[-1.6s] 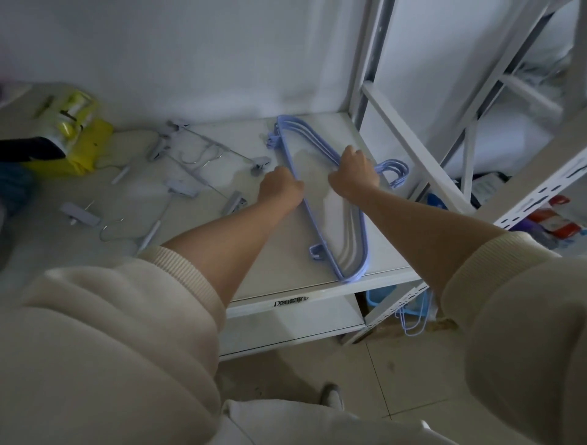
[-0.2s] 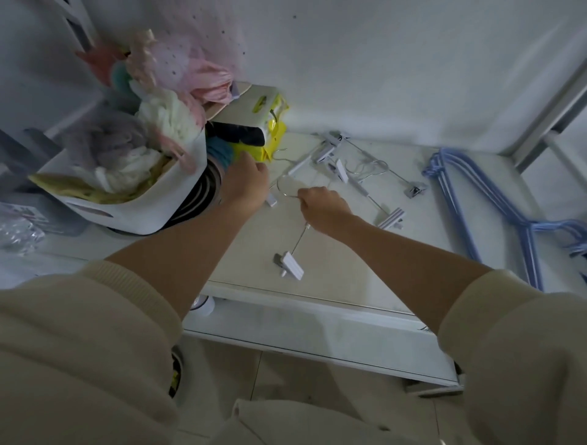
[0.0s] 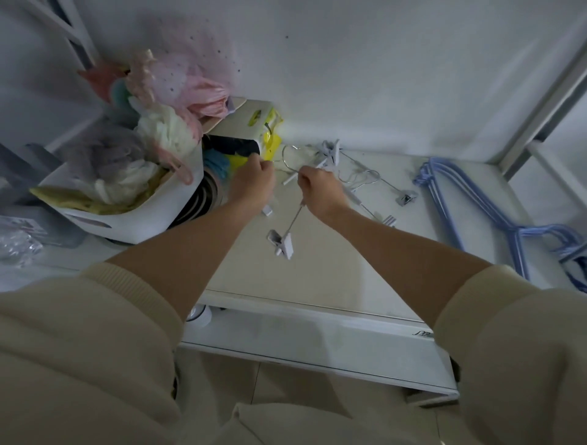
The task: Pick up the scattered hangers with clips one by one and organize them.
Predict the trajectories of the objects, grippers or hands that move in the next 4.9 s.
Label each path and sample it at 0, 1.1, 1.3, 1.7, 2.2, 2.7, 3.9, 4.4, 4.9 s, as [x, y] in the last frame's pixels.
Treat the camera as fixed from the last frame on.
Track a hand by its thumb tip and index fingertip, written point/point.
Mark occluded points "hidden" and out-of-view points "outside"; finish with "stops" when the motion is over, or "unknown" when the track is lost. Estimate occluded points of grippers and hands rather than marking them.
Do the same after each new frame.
metal hanger with white clips: [307, 195] [287, 195] [291, 190] [302, 170] [291, 180] [305, 172] [327, 160] [253, 175] [234, 176]
metal hanger with white clips: [353, 196] [345, 192] [351, 189] [325, 171] [304, 181] [313, 174] [334, 158] [261, 172] [242, 174]
metal hanger with white clips: [371, 172] [371, 172] [371, 172] [371, 172] [371, 172] [371, 172] [346, 158] [278, 171] [261, 170]
left hand: [265, 164]/[268, 170] [283, 169]/[291, 179] [286, 165]/[294, 174] [300, 142]/[312, 148] [297, 145]/[310, 154] [304, 132]/[312, 145] [323, 120]/[336, 131] [253, 128]/[265, 133] [240, 130]/[244, 137]
right hand: [307, 179]/[303, 189] [355, 196]/[357, 198] [351, 190]/[348, 189] [325, 177]/[314, 153] [301, 181]/[293, 160] [309, 175]/[311, 156] [350, 150]/[339, 146] [295, 163]/[292, 156] [289, 178]/[289, 165]

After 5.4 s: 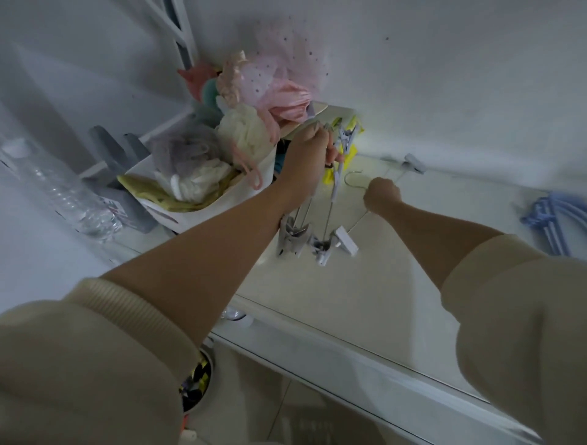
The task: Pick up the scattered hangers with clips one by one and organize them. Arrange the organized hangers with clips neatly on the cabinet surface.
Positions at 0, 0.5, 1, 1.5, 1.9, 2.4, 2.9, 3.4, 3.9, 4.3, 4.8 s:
metal hanger with white clips: [307, 191] [323, 191] [364, 185] [426, 199] [410, 240] [337, 265] [335, 260] [320, 263] [327, 257] stops
metal hanger with white clips: [315, 188] [333, 192] [375, 188] [440, 204] [428, 246] [348, 265] [346, 258] [364, 255] [362, 260] stops
metal hanger with white clips: [335, 185] [353, 192] [386, 190] [466, 211] [459, 247] [371, 258] [372, 255] [391, 255] [386, 257] [406, 261] [406, 261]
metal hanger with white clips: [378, 200] [395, 182] [393, 194] [458, 201] [449, 242] [362, 260] [367, 259] [383, 263] [383, 272] [407, 277] [406, 282]
left hand: [316, 135]/[323, 141] [339, 145]/[347, 149] [377, 129]/[397, 129] [441, 138]/[454, 135] [395, 193]/[406, 194] [312, 231]/[320, 228] [314, 227]/[318, 221] [301, 225]/[303, 220] [296, 226]/[296, 219] [294, 227]/[308, 229] [322, 242]/[301, 229]
right hand: [377, 193]/[377, 189] [394, 160]/[390, 172] [396, 162]/[382, 180] [461, 169]/[443, 176] [440, 219]/[442, 219] [360, 242]/[351, 244] [366, 243]/[354, 238] [387, 242]/[375, 241] [382, 238]/[379, 242] [410, 250]/[396, 247] [415, 247]/[405, 245]

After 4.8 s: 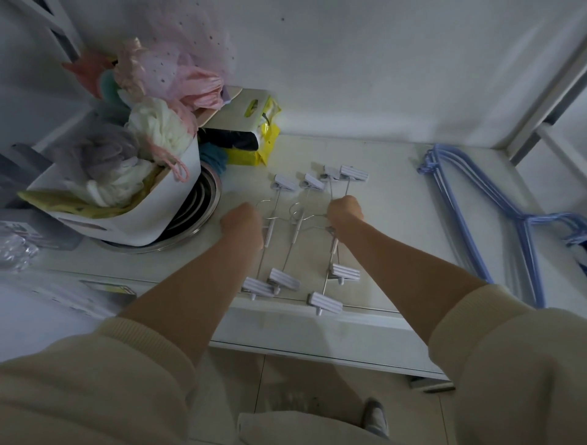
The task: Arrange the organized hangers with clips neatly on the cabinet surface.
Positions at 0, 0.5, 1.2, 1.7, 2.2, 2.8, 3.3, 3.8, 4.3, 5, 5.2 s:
metal hanger with white clips: [334, 223] [334, 223] [332, 225] [329, 220] [329, 220] [329, 220] [329, 220] [331, 226] [329, 238] [323, 243] [323, 243]
metal hanger with white clips: [336, 239] [337, 243] [364, 223] [360, 229] stops
left hand: [259, 221]/[238, 213] [276, 217]/[282, 218] [305, 218]/[311, 211] [250, 207]/[262, 208] [256, 214]/[264, 202] [254, 220]/[253, 216] [247, 212]/[254, 213] [282, 209]/[288, 207] [277, 217]/[286, 218] [273, 215]/[279, 218] [275, 221]/[274, 220]
right hand: [338, 208]/[331, 209] [336, 207]/[334, 214] [359, 195]/[349, 198] [344, 189]/[338, 185] [294, 225]/[301, 226] [291, 226]/[296, 229] [300, 222]/[301, 224] [331, 204]/[335, 203] [339, 212]/[336, 212] [331, 216]/[331, 210] [331, 215]/[331, 209]

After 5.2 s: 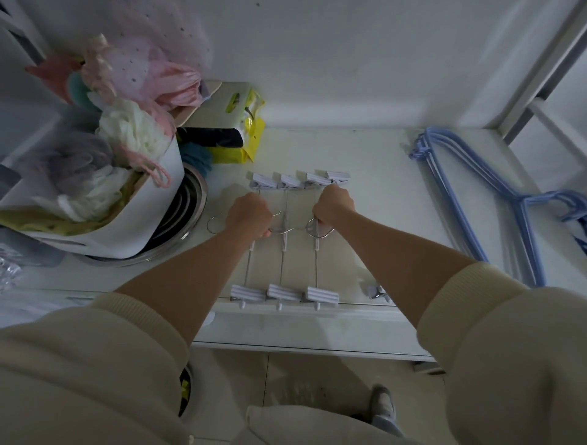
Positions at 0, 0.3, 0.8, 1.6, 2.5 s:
metal hanger with white clips: [356, 236] [365, 232] [369, 227] [362, 235] [358, 247]
left hand: [265, 221]/[265, 220] [301, 210]/[299, 217] [307, 198]/[313, 202] [302, 208]/[309, 211] [302, 210]/[311, 210]
right hand: [323, 210]/[323, 203] [358, 205]/[359, 202] [352, 210]/[351, 212] [351, 221]/[357, 217] [354, 217]/[355, 216]

